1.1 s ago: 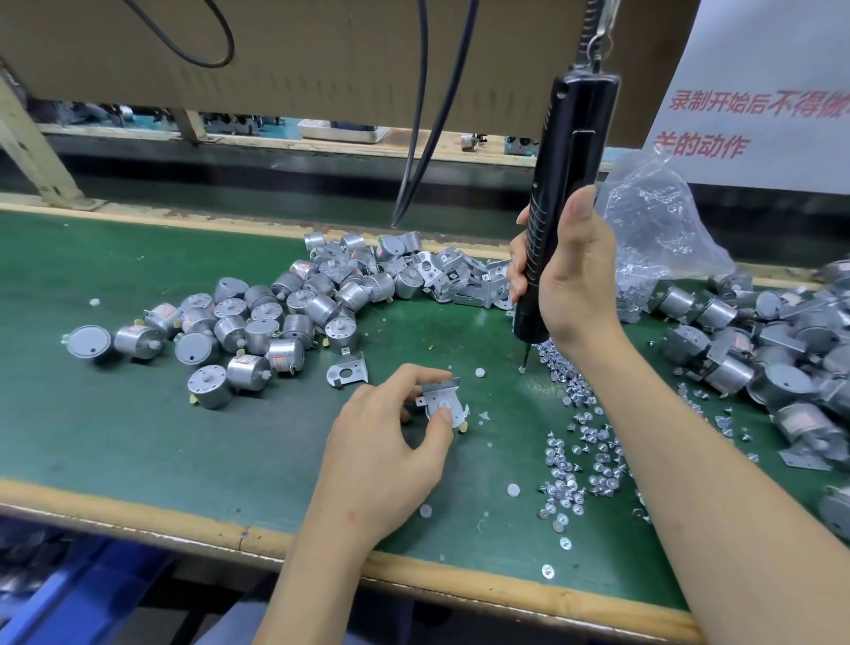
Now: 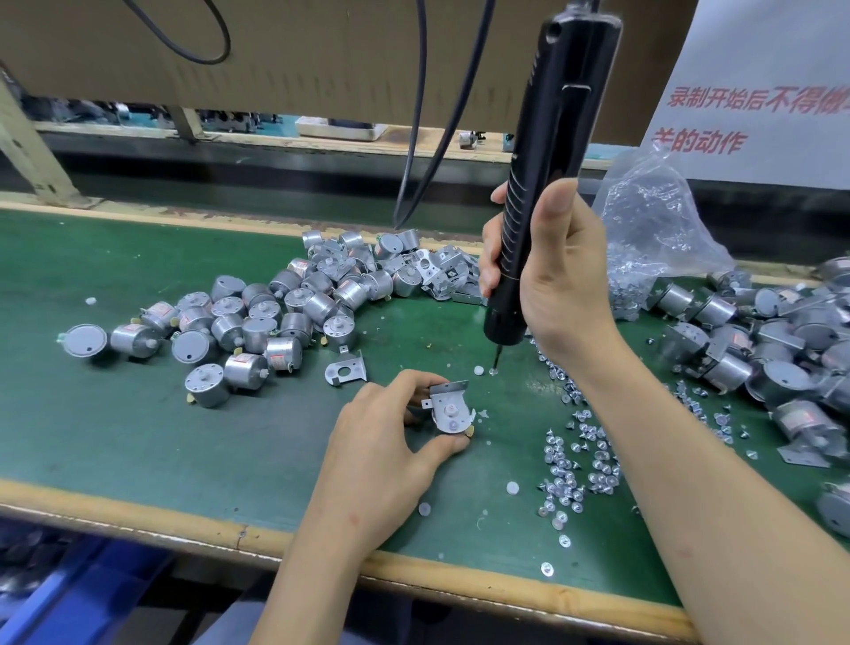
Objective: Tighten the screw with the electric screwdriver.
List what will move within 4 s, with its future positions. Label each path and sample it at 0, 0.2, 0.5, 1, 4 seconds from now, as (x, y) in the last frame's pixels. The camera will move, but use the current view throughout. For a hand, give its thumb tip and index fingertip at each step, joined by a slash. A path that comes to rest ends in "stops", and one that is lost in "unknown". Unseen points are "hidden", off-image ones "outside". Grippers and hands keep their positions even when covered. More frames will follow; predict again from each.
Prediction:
black electric screwdriver: (546, 180) (530, 169) (505, 182) (494, 191) (524, 140)
small silver screw: (493, 371) (466, 385) (454, 394) (451, 398) hidden
left hand: (471, 441)/(454, 388) (470, 441)/(451, 390) (471, 439)/(452, 388) (470, 438)/(453, 383) (520, 323)/(524, 314)
right hand: (553, 167)/(494, 209) (538, 167)/(464, 206) (504, 183)/(444, 230) (490, 190)/(435, 238) (463, 233)/(501, 251)

